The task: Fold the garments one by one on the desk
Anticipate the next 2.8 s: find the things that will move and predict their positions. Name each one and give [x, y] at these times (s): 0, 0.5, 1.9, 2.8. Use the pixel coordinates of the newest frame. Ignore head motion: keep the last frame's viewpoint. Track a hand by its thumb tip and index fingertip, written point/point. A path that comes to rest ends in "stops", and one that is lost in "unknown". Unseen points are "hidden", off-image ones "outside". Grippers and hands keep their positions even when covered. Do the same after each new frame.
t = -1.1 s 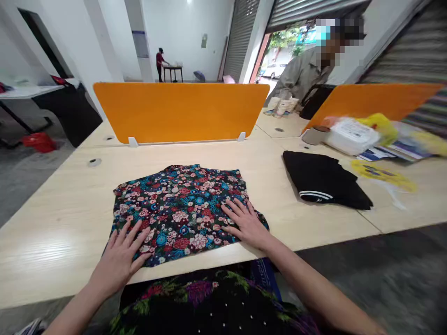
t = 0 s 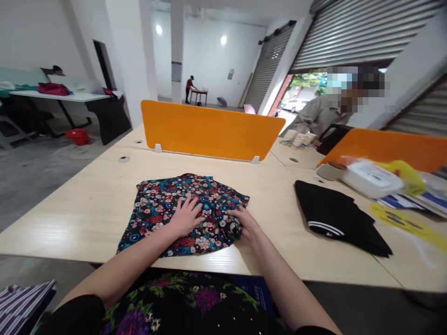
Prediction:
dark floral garment: [185, 214] [161, 219] [155, 239] [154, 236]
left hand: [204, 218]/[203, 205] [180, 257]/[178, 234] [119, 251]/[112, 251] [124, 256]/[126, 256]
right hand: [227, 210]/[228, 203] [148, 214]/[142, 198] [162, 186]/[164, 191] [177, 204]/[184, 201]

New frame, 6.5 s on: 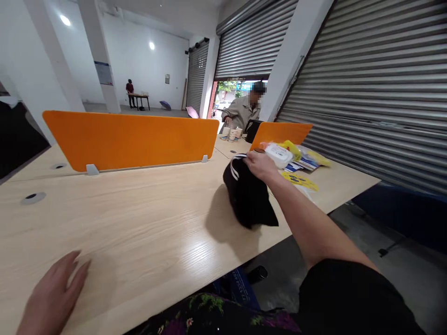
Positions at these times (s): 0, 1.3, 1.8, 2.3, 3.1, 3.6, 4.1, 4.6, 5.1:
black jacket with white-striped trim: [248, 193] [133, 221] [135, 236] [134, 237] [127, 240] [129, 242] [132, 239] [137, 247] [143, 257]
right hand: [244, 161]/[244, 164] [170, 135]/[169, 130] [173, 216]/[162, 205] [180, 206]/[168, 204] [163, 208]/[158, 198] [159, 208]/[157, 206] [180, 182]/[176, 181] [205, 218]/[202, 211] [194, 262]/[182, 266]

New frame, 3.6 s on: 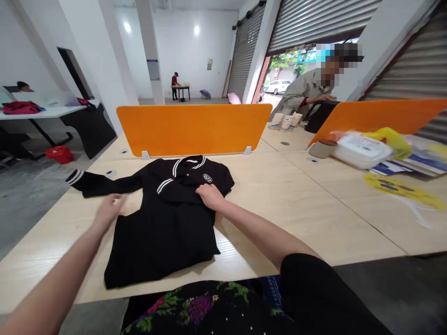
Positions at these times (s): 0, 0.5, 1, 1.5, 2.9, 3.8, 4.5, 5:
black jacket with white-striped trim: [171, 219] [174, 217] [179, 225] [186, 239] [193, 225] [196, 238] [198, 249] [199, 252]
right hand: [198, 195]/[196, 192] [220, 172]/[216, 171] [246, 213]/[242, 205] [233, 254]/[221, 254] [231, 207]/[229, 193] [257, 315]/[245, 274] [250, 302]/[243, 301] [238, 308]/[220, 312]

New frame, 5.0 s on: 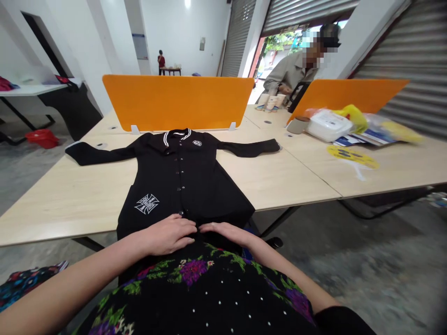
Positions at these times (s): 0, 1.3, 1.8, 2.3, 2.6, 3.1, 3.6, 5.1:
black jacket with white-striped trim: [182, 194] [178, 181] [177, 176] [177, 179] [178, 178] [181, 187] stops
left hand: [194, 240]/[194, 239] [158, 185]/[161, 184] [171, 150]/[168, 148] [170, 133]/[171, 134] [171, 145]/[171, 143] [174, 153]/[174, 149] [175, 154]/[174, 149] [171, 193]/[175, 182]
right hand: [210, 226]/[199, 236] [196, 189]/[192, 182] [161, 200]/[155, 199] [161, 198]/[156, 194] [163, 194]/[158, 193] [178, 147]/[181, 145] [175, 144]/[176, 147] [209, 168]/[208, 163]

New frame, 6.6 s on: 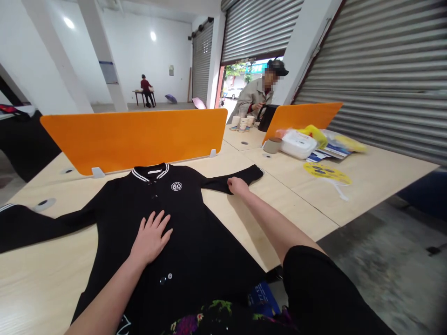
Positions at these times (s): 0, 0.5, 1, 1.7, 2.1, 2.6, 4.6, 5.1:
left hand: [170, 231]/[170, 216] [169, 232]/[170, 217] [169, 232]/[170, 217] [171, 232]/[171, 217] [171, 233]/[171, 218] [171, 232]/[171, 217] outside unknown
right hand: [231, 184]/[228, 182] [228, 186]/[225, 187] [244, 171]/[248, 170] [223, 128]/[224, 126] [171, 158]/[168, 155] [194, 187]/[191, 186] [147, 219]/[143, 210] unknown

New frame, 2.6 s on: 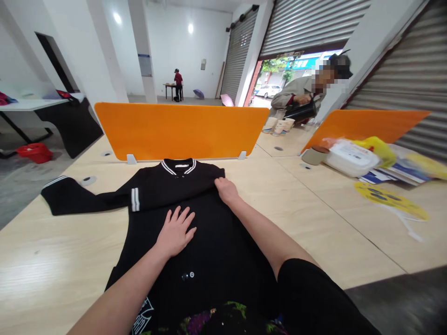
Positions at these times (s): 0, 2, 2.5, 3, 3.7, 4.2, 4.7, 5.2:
left hand: [194, 228]/[195, 213] [30, 195]/[53, 185] unknown
right hand: [221, 186]/[217, 185] [172, 210]/[168, 200] unknown

